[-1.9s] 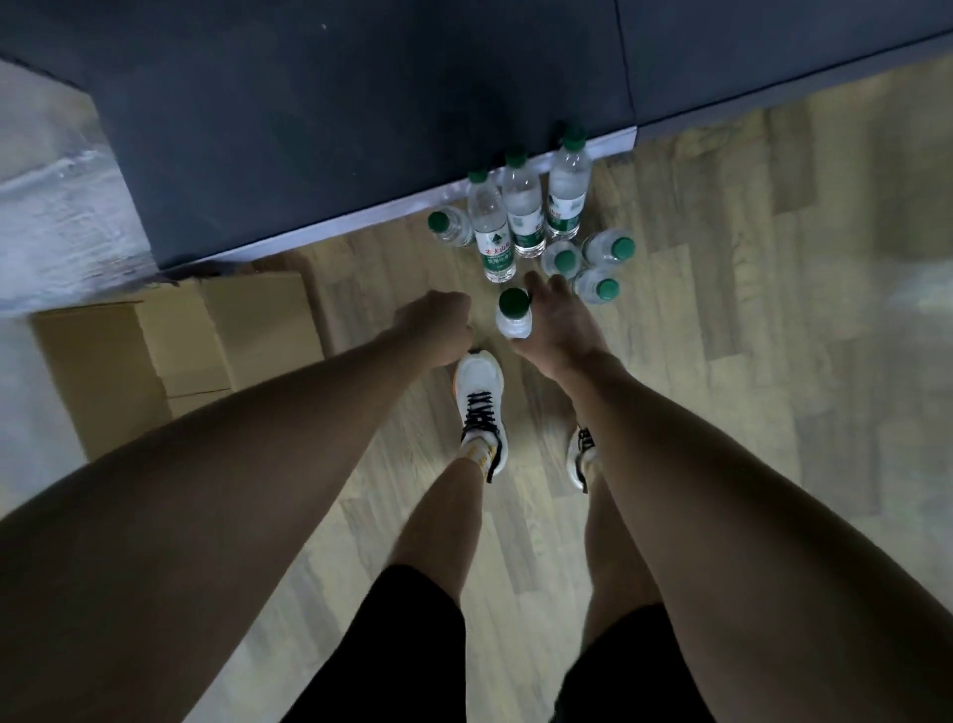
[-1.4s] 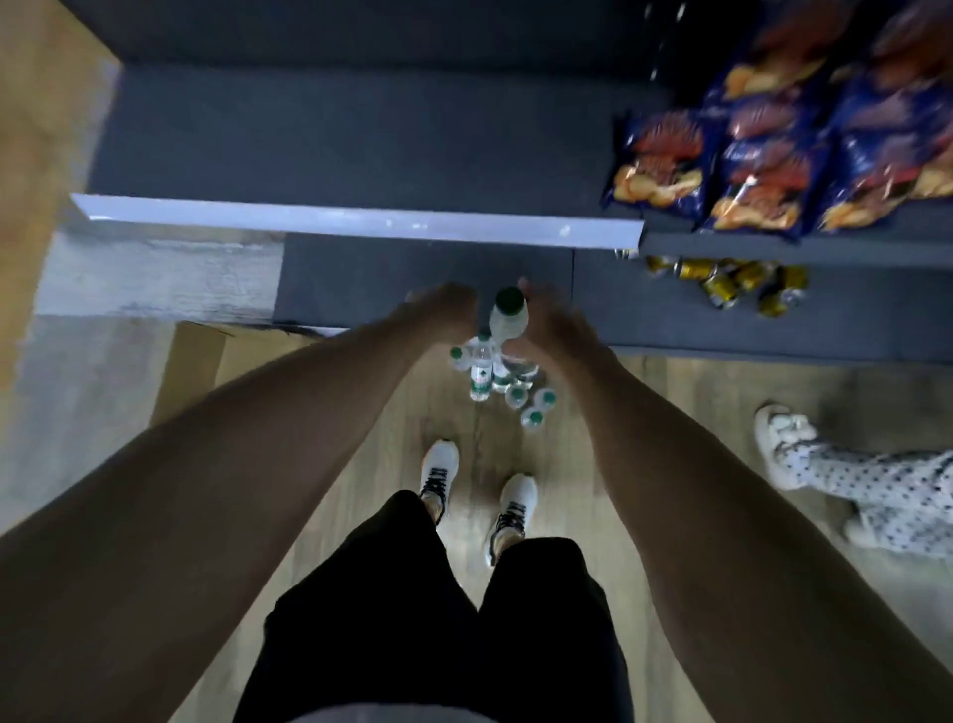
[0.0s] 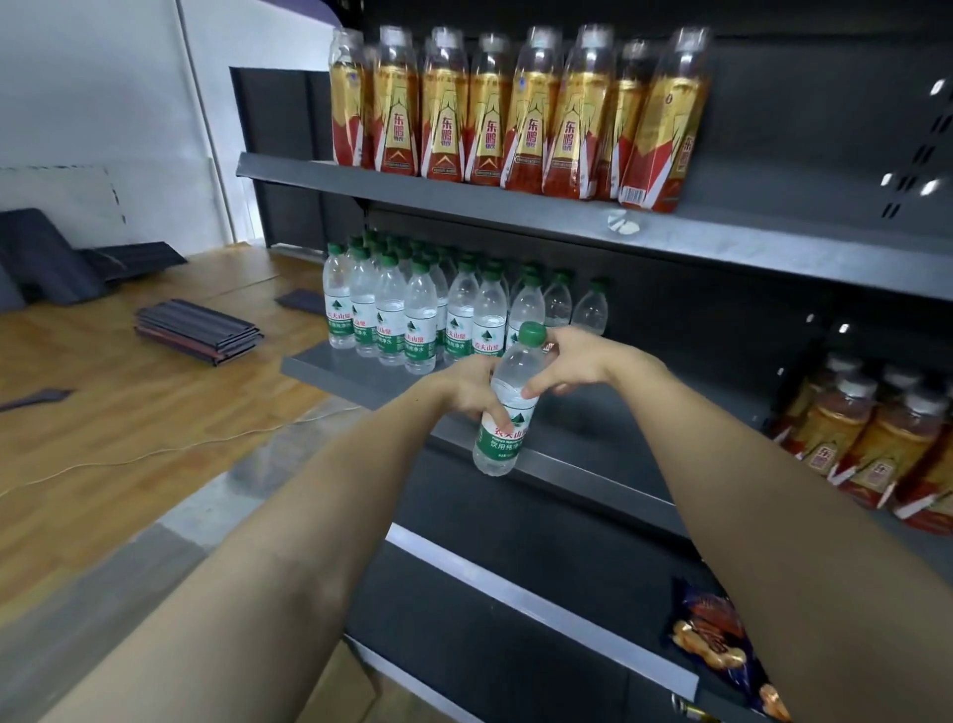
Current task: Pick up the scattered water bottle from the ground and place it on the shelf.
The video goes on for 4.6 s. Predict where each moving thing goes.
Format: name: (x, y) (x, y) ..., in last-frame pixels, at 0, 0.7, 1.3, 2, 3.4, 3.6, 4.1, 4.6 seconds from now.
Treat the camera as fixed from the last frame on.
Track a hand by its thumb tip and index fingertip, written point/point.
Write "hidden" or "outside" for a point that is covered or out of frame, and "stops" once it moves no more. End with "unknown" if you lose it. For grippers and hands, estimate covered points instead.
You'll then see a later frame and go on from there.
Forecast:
green-capped water bottle: (508, 402) (457, 348) (454, 347) (446, 334) stops
left hand: (509, 434)/(521, 395) (449, 374)/(465, 348) (463, 340)/(467, 297) (448, 326)/(470, 278) (448, 313)/(480, 286) (442, 314)/(474, 286) (450, 367)/(457, 364) (468, 552)/(471, 547)
right hand: (524, 397)/(527, 360) (490, 378)/(502, 364) (489, 371)/(498, 363) (483, 362)/(494, 354) (474, 374)/(492, 372) (479, 378)/(491, 374) (500, 425)/(511, 421) (504, 587)/(508, 582)

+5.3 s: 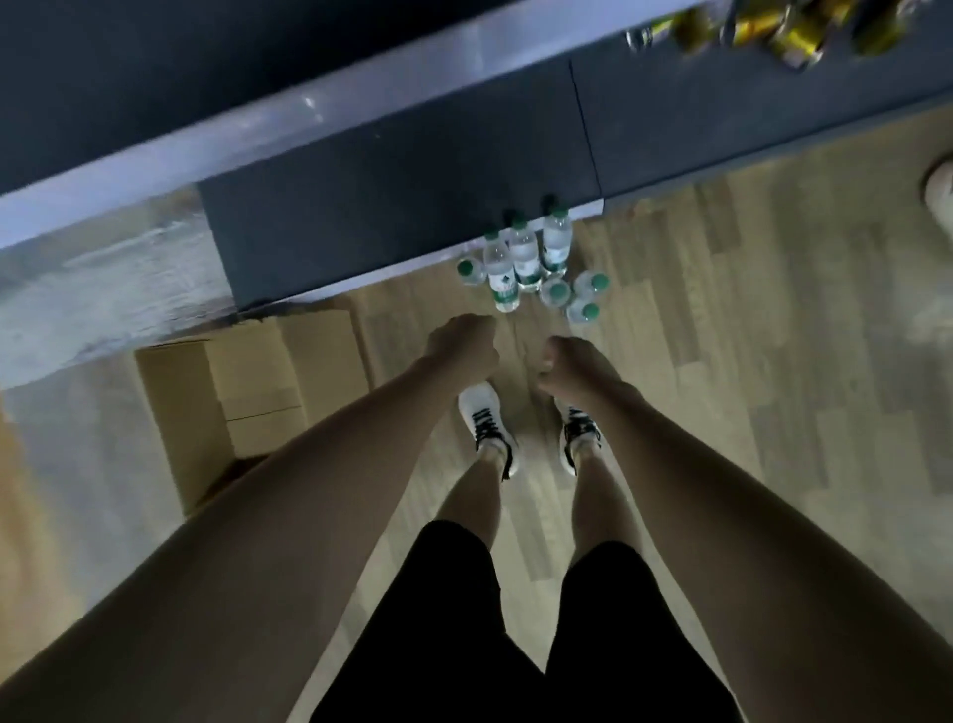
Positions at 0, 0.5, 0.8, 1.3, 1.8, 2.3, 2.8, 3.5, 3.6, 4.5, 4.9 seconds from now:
green-capped water bottle: (555, 294) (555, 294) (566, 293) (549, 308) (541, 229) hidden hidden hidden hidden hidden hidden
left hand: (485, 349)/(483, 347) (552, 314)/(562, 289) (555, 296)/(563, 278) (544, 305)/(539, 289) (519, 167)/(494, 174) unknown
right hand: (538, 378)/(549, 361) (576, 352)/(583, 342) (561, 334)/(568, 328) (569, 336)/(576, 325) (591, 206)/(583, 144) unknown

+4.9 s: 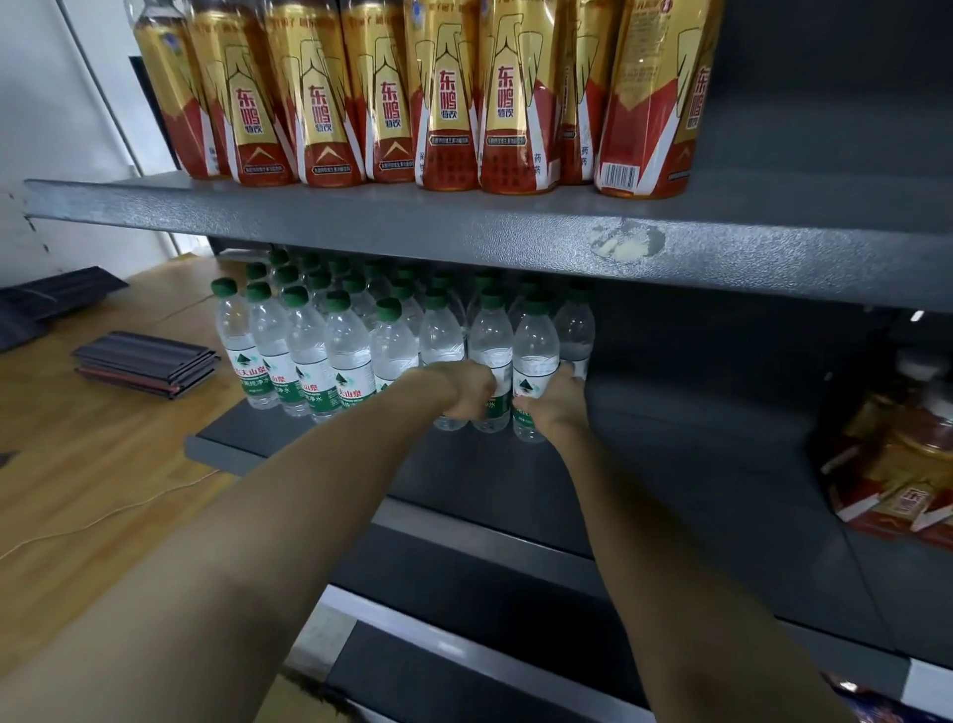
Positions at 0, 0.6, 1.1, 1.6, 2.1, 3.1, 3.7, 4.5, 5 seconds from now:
green-capped water bottle: outside outside outside outside outside outside outside outside (425, 673)
left hand: (475, 411)/(473, 409) (474, 408)/(472, 411) (472, 482)/(464, 486) outside outside outside outside outside (448, 679)/(436, 653)
right hand: (514, 403)/(552, 372) (520, 423)/(555, 392) (530, 510)/(540, 497) outside outside outside outside outside outside/(476, 651)

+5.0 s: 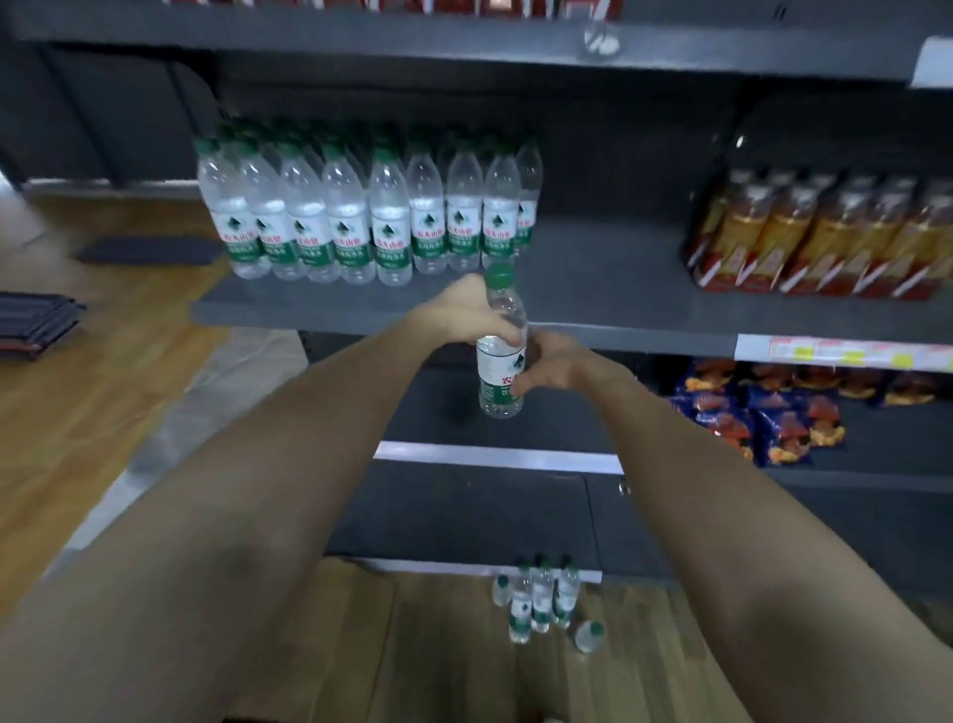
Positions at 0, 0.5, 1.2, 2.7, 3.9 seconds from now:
green-capped water bottle: (502, 343) (433, 253) (461, 209) (427, 210) (413, 219)
left hand: (517, 342)/(507, 330) (453, 257)/(442, 202) (408, 238)/(411, 234) (385, 247)/(383, 258) (480, 414)/(477, 419)
right hand: (514, 397)/(512, 361) (426, 325)/(434, 285) (440, 267)/(460, 241) (403, 269)/(436, 239) (521, 455)/(530, 441)

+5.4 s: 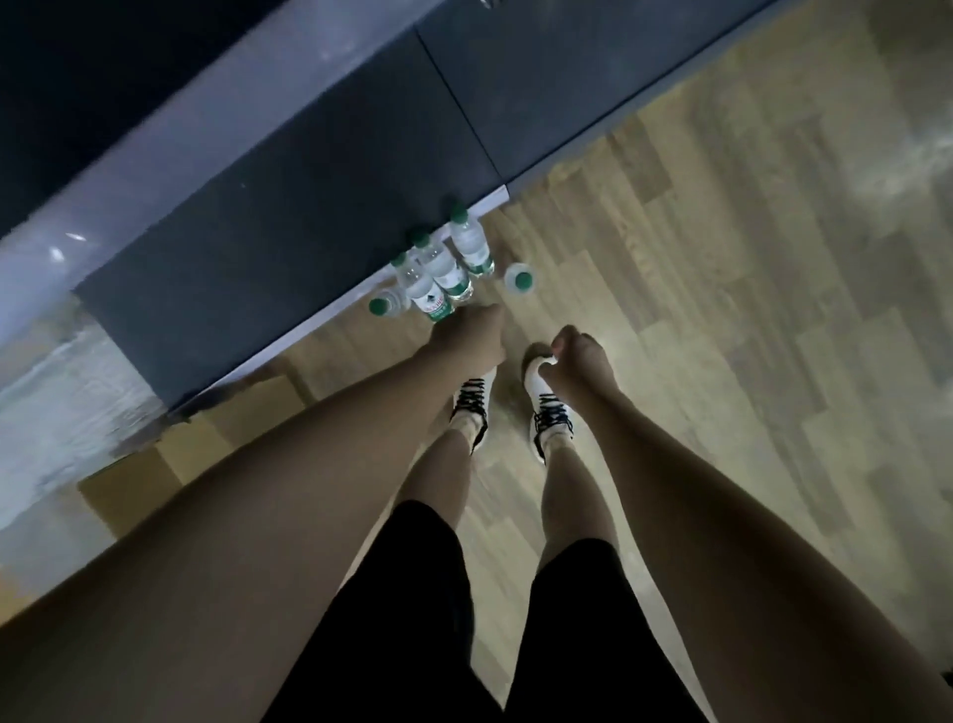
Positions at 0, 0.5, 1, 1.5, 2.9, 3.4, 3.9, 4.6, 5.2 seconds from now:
left hand: (495, 338)/(492, 323) (509, 310)/(507, 276) (522, 303)/(518, 279) (533, 302)/(513, 261) unknown
right hand: (552, 367)/(554, 355) (531, 337)/(540, 326) (529, 331)/(537, 321) (547, 326)/(558, 302) unknown

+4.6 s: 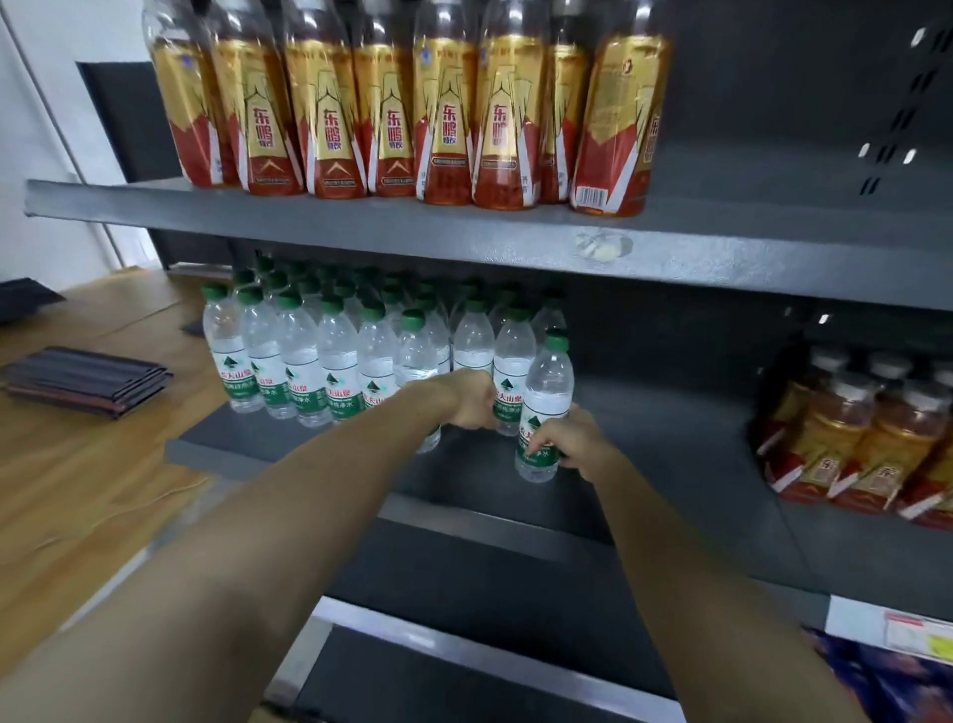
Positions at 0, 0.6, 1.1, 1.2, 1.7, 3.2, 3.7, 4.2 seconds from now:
green-capped water bottle: (545, 407) (557, 396) (554, 375) (554, 373) (554, 374) hidden hidden hidden
left hand: (507, 427)/(483, 424) (515, 428)/(494, 422) (502, 409)/(496, 409) (515, 406)/(498, 404) (505, 423)/(485, 421) outside outside outside
right hand: (526, 453)/(529, 423) (535, 446)/(566, 413) (534, 418)/(566, 393) (534, 418)/(567, 391) (527, 430)/(569, 411) outside outside outside

